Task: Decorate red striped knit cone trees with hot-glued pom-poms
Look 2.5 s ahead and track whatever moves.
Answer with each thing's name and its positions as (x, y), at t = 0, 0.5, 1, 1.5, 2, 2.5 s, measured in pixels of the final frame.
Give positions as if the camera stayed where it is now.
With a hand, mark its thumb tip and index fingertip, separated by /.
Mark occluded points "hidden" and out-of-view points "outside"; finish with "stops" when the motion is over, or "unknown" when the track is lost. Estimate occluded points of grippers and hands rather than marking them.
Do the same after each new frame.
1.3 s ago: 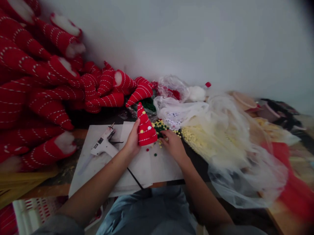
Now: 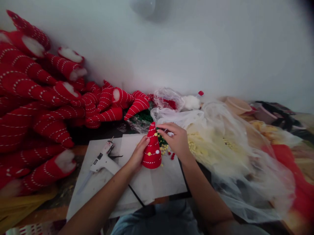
small dark green pom-pom: (157, 129) (157, 129) (156, 127) (156, 136) (156, 139) (156, 141)
right hand: (160, 129)/(156, 127) (159, 128)/(156, 129) (161, 128)/(158, 127) (153, 141)/(156, 131) (154, 138)/(157, 139) (160, 139)/(160, 137)

